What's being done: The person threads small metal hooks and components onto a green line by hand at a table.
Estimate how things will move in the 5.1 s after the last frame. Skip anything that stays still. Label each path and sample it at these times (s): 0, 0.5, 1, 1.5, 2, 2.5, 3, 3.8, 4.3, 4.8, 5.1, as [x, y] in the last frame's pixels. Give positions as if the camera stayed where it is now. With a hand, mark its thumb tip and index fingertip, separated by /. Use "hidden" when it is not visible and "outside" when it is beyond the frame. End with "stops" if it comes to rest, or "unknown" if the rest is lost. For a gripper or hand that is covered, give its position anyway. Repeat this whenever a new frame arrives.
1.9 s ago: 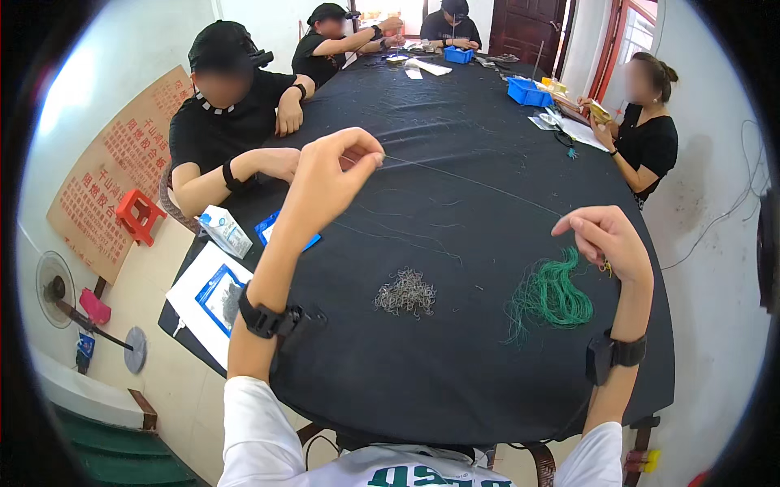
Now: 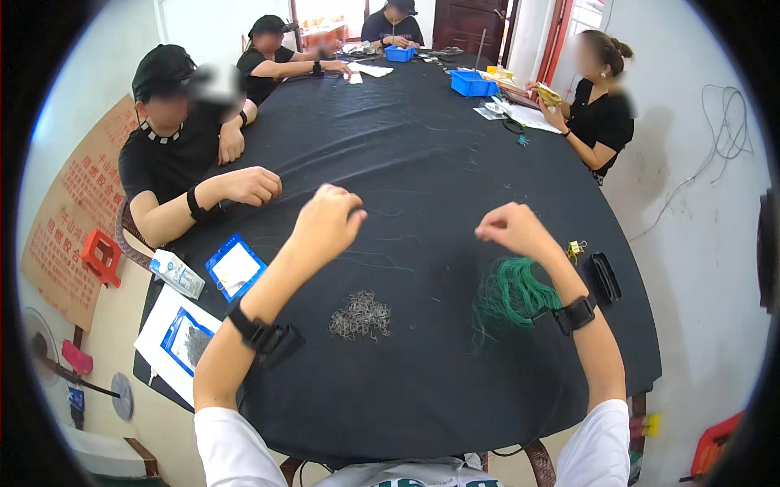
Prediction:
single green line strand: [420, 219] [467, 270] [464, 277] [431, 279] [418, 274] [411, 293] [411, 294] [435, 287] [434, 302] [438, 315] [438, 313]
small metal hook: hidden hidden hidden hidden hidden hidden [356, 293] [422, 288] [429, 302] [436, 315] [431, 312]
left hand: [362, 216]/[356, 206] [376, 276]/[373, 265] [409, 290]/[407, 278] [434, 293]/[440, 286] [408, 267]/[410, 268] [353, 287]/[350, 280] [353, 292]/[346, 289] [411, 296]/[412, 285] [416, 305]/[417, 298] [425, 320]/[426, 309] [413, 314]/[421, 306]
right hand: [483, 231]/[482, 231] [470, 270]/[477, 266] [470, 275]/[472, 271] [436, 280]/[436, 278] [428, 275]/[421, 280] [422, 289]/[417, 296] [423, 289]/[418, 297] [453, 288]/[448, 281] [447, 306]/[443, 299] [449, 319]/[444, 310] [458, 317]/[456, 312]

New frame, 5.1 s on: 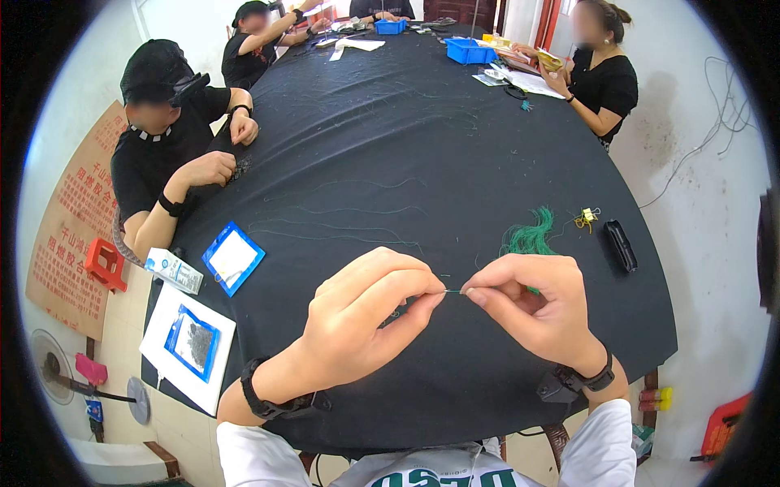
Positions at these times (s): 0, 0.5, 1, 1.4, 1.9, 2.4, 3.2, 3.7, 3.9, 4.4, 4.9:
single green line strand: [455, 291] [454, 303] [457, 306] [454, 305] [451, 305] [451, 306] [445, 285] [399, 195] [381, 179] [364, 165] [438, 327]
small metal hook: [446, 291] [452, 304] [454, 306] [451, 306] [448, 306] [449, 307] [431, 285] [282, 185] [227, 162] [323, 220] [431, 283]
left hand: [427, 294]/[435, 285] [435, 304]/[441, 296] [441, 311]/[448, 295] [435, 311]/[444, 300] [435, 305]/[437, 295] [432, 304]/[441, 300] [413, 289]/[418, 279] [263, 191]/[285, 188] [206, 175]/[228, 161] [162, 173]/[174, 159] [411, 279]/[418, 284]
right hand: [477, 295]/[474, 289] [463, 307]/[455, 304] [470, 310]/[461, 306] [467, 308]/[458, 304] [468, 303]/[456, 304] [468, 306]/[457, 309] [476, 290]/[470, 292] [521, 214]/[512, 218] [526, 210]/[522, 211] [534, 198]/[531, 202] [469, 318]/[471, 307]

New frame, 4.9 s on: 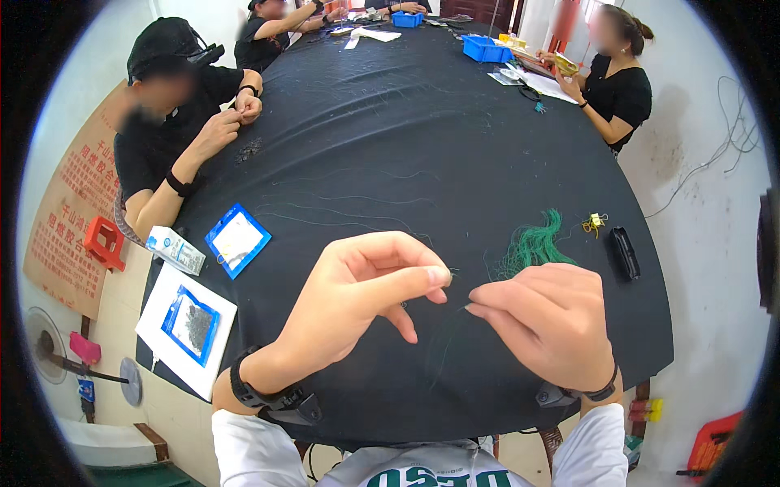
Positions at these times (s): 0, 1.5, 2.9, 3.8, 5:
single green line strand: [456, 319] [468, 291] [469, 295] [470, 289] [454, 281]
small metal hook: [452, 274] [464, 292] [466, 293] [460, 289] [451, 280]
left hand: [433, 269]/[438, 274] [450, 291]/[452, 299] [451, 290]/[460, 284] [442, 296]/[448, 283] [423, 288]/[432, 279]
right hand: [485, 312]/[489, 300] [491, 305]/[488, 282] [487, 291]/[494, 273] [482, 294]/[496, 277] [471, 296]/[457, 290]

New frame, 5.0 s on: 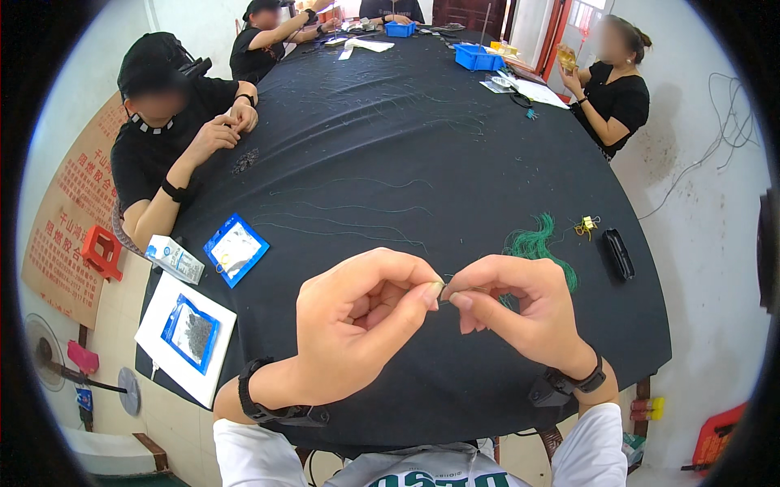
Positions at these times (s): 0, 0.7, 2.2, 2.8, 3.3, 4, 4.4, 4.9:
single green line strand: [445, 285] [448, 287] [476, 310] [450, 300] [459, 297] [477, 322] [464, 313] [467, 305]
small metal hook: [441, 284] [442, 281] [465, 312] [450, 298] [454, 292] [464, 314] [458, 309] [459, 305]
left hand: [415, 292]/[424, 283] [420, 287]/[427, 276] [444, 315]/[453, 307] [429, 300]/[435, 292] [430, 295]/[441, 284] [447, 314]/[457, 305] [433, 311]/[447, 302] [434, 307]/[445, 297]
right hand: [462, 299]/[448, 293] [457, 306]/[461, 290] [485, 290]/[486, 274] [459, 312]/[448, 303] [491, 326]/[480, 300] [476, 294]/[473, 280] [471, 303]/[466, 293] [476, 307]/[470, 297]

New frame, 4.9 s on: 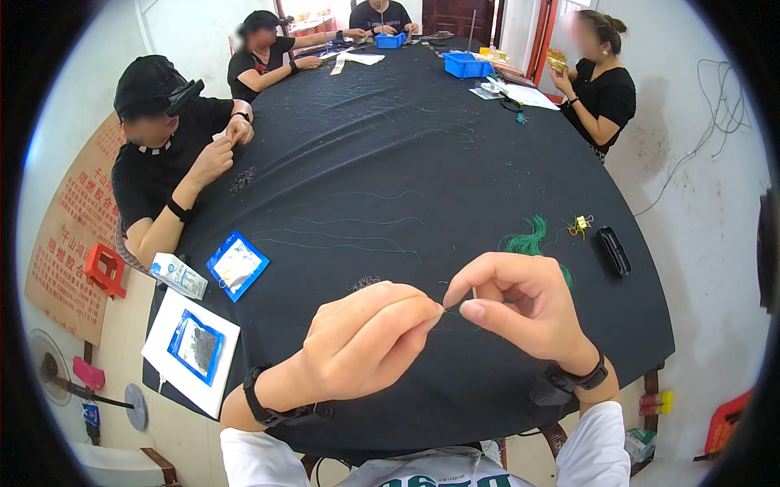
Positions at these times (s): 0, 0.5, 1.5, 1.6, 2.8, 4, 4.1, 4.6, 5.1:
single green line strand: [452, 309] [449, 310] [451, 303] [451, 303] [432, 284] [447, 328] [442, 318] [467, 324] [464, 329]
small metal hook: [444, 309] [444, 309] [432, 301] [432, 301] [424, 278] [444, 326] [439, 315] [450, 322] [452, 323]
left hand: [421, 313]/[429, 302] [422, 311]/[426, 303] [410, 306]/[413, 297] [409, 308]/[411, 298] [404, 288]/[409, 276] [419, 321]/[429, 319] [416, 313]/[425, 310] [418, 330]/[429, 313] [426, 333]/[432, 316]
right hand: [462, 311]/[456, 301] [460, 305]/[458, 295] [477, 289]/[468, 296] [480, 288]/[470, 296] [444, 324]/[438, 310] [446, 334]/[432, 325] [445, 333]/[435, 322] [478, 303]/[472, 288] [461, 297]/[452, 288]

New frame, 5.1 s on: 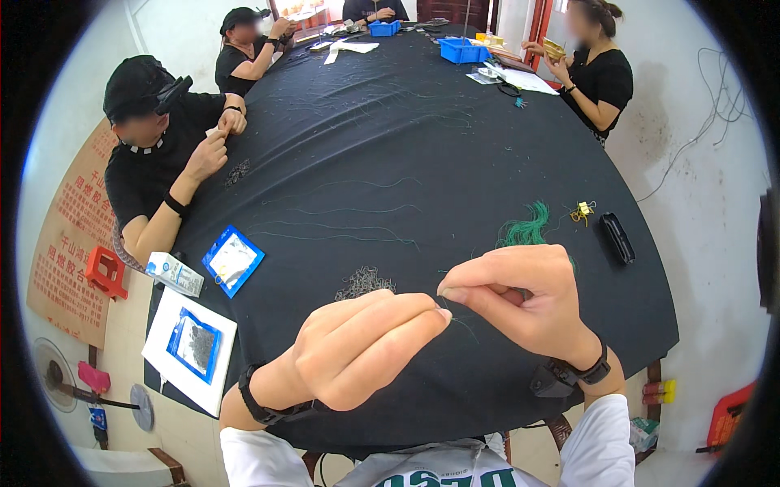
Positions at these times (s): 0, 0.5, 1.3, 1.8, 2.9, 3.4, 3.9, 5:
single green line strand: [463, 324] [443, 310] [468, 325] [450, 326] [464, 329] [451, 318] [445, 309] [438, 296]
small metal hook: [451, 318] [440, 308] [454, 327] [447, 324] [456, 334] [450, 317] [441, 309] [434, 295]
left hand: [423, 328]/[429, 311] [411, 304]/[425, 303] [427, 329]/[436, 322] [420, 334]/[425, 313] [433, 333]/[443, 327] [420, 322]/[439, 316] [415, 313]/[422, 302] [406, 298]/[417, 286]
right hand: [460, 288]/[450, 279] [452, 320]/[442, 311] [476, 304]/[475, 285] [462, 321]/[450, 313] [466, 306]/[463, 294] [463, 311]/[453, 302] [457, 324]/[442, 315] [459, 314]/[452, 305]

